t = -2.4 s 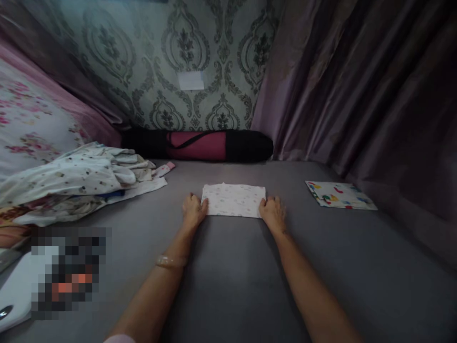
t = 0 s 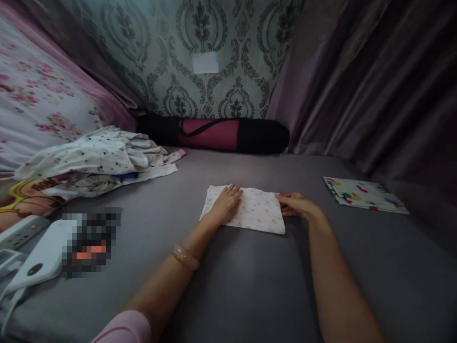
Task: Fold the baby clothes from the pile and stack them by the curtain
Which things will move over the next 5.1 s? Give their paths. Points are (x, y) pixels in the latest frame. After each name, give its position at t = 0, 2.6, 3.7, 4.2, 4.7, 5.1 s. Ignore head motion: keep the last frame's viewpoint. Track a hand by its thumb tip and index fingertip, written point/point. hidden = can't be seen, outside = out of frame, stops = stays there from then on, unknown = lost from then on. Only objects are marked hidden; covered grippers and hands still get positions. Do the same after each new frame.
white baby garment with faint pastel print: (246, 209) (218, 200) stops
left hand: (240, 200)/(244, 193) (209, 184)/(209, 190) (208, 194)/(211, 193) (202, 187)/(205, 191) (201, 185)/(202, 189) (197, 185)/(199, 190)
right hand: (273, 196)/(276, 199) (204, 198)/(211, 196) (218, 197)/(225, 187) (208, 195)/(215, 183) (204, 199)/(209, 187) (191, 209)/(195, 197)

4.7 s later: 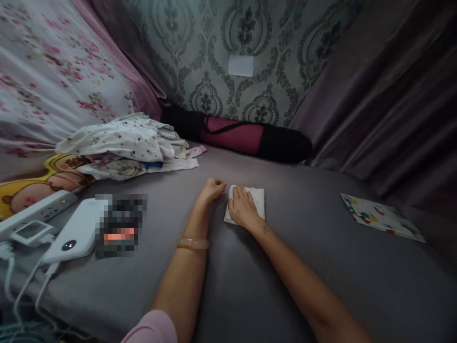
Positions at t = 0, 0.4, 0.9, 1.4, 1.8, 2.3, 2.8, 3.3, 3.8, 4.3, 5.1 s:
white baby garment with faint pastel print: (246, 205) (246, 205) (247, 207) (249, 208) (249, 207) (251, 202) (253, 205) (265, 212) (257, 209) stops
left hand: (227, 185)/(227, 189) (221, 184)/(223, 189) (237, 194)/(230, 201) (240, 198)/(230, 204) (241, 199)/(234, 202) (249, 189)/(241, 183) (264, 193)/(258, 171) (274, 187)/(272, 181) (283, 211)/(275, 198) (262, 202)/(252, 190) (239, 186)/(239, 182)
right hand: (230, 199)/(233, 187) (217, 207)/(220, 195) (262, 207)/(256, 208) (288, 205)/(288, 203) (287, 206)/(288, 204) (287, 207)/(288, 204) (288, 206)/(289, 204) (295, 205)/(296, 203) (294, 205)/(296, 203) (291, 205)/(293, 203) (257, 194)/(252, 188)

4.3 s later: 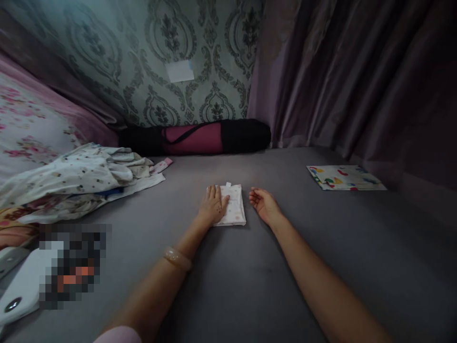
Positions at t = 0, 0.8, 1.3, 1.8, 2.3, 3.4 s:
white baby garment with faint pastel print: (228, 205) (228, 205) (228, 205) (222, 206) (226, 204) (228, 193)
left hand: (227, 197)/(218, 187) (202, 188)/(204, 184) (206, 187)/(212, 189) (212, 195)/(205, 197) unknown
right hand: (254, 191)/(254, 189) (217, 191)/(214, 187) (207, 204)/(207, 189) (221, 201)/(227, 189) (235, 199)/(240, 198) (260, 191)/(241, 193)

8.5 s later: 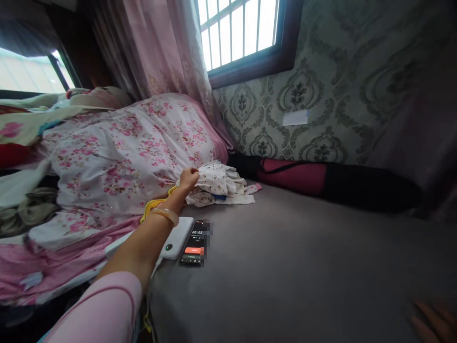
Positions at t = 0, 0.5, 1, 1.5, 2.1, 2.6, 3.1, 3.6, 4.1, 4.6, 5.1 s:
white dotted baby shirt with hippo print: (212, 177) (206, 178) (237, 172) (338, 225) (355, 245) (355, 260) (385, 263) (372, 260) (369, 256) stops
left hand: (199, 176)/(200, 173) (188, 176)/(185, 179) (239, 139)/(236, 143) (319, 151)/(316, 147) (389, 193)/(380, 175) (363, 200)/(357, 196) (340, 218)/(337, 213) (345, 227)/(336, 219) (318, 214)/(316, 215) (327, 232)/(326, 224) (331, 219)/(326, 219)

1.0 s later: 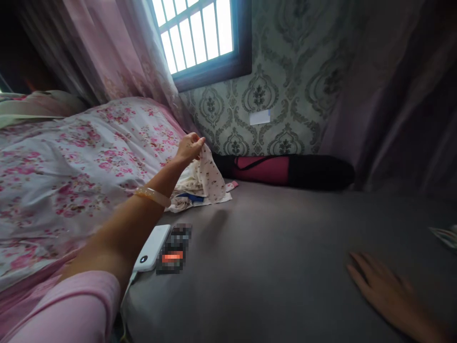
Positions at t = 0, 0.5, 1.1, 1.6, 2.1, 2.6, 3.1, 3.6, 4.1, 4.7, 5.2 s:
white dotted baby shirt with hippo print: (207, 171) (287, 204) (298, 218) (302, 230) (324, 228) (318, 228) (314, 225) (315, 225) (315, 223) (327, 224) (339, 205)
left hand: (205, 140)/(203, 144) (267, 145)/(265, 142) (311, 173)/(305, 160) (301, 181)/(296, 179) (294, 199)/(291, 196) (299, 206)/(293, 201) (278, 199)/(278, 200) (287, 213)/(287, 206) (287, 201)/(285, 202) (299, 182)/(294, 182) (306, 168)/(296, 169)
right hand: (352, 269)/(344, 259) (372, 224)/(370, 228) (291, 206)/(312, 202) (311, 217)/(314, 204) (339, 213)/(326, 201) (329, 211)/(324, 206) (336, 206)/(331, 205) (335, 206)/(331, 206) (340, 205)/(335, 205) (401, 190)/(385, 190) (427, 180)/(398, 182)

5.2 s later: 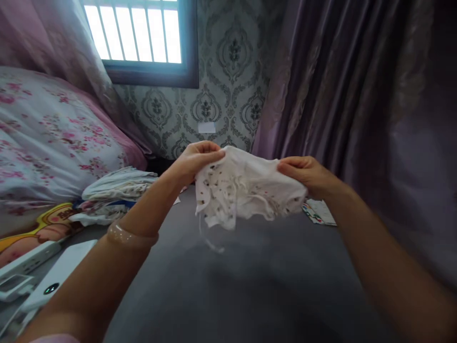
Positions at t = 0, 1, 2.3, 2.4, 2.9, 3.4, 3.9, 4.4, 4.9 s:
white dotted baby shirt with hippo print: (244, 186) (245, 196) (238, 254) (234, 254) (235, 254) (237, 244) (239, 241) (240, 234) (236, 235)
left hand: (227, 164)/(223, 166) (229, 166)/(227, 168) (210, 187)/(209, 189) (215, 205)/(213, 208) (217, 213)/(219, 215) (223, 204)/(222, 207) (222, 205)/(221, 205) (257, 214)/(258, 215) (264, 218)/(259, 212)
right hand: (272, 168)/(268, 171) (265, 170)/(265, 175) (259, 193)/(256, 195) (253, 209)/(254, 212) (252, 215)/(253, 218) (252, 209)/(253, 211) (256, 202)/(258, 212) (277, 230)/(284, 233) (293, 213)/(291, 213)

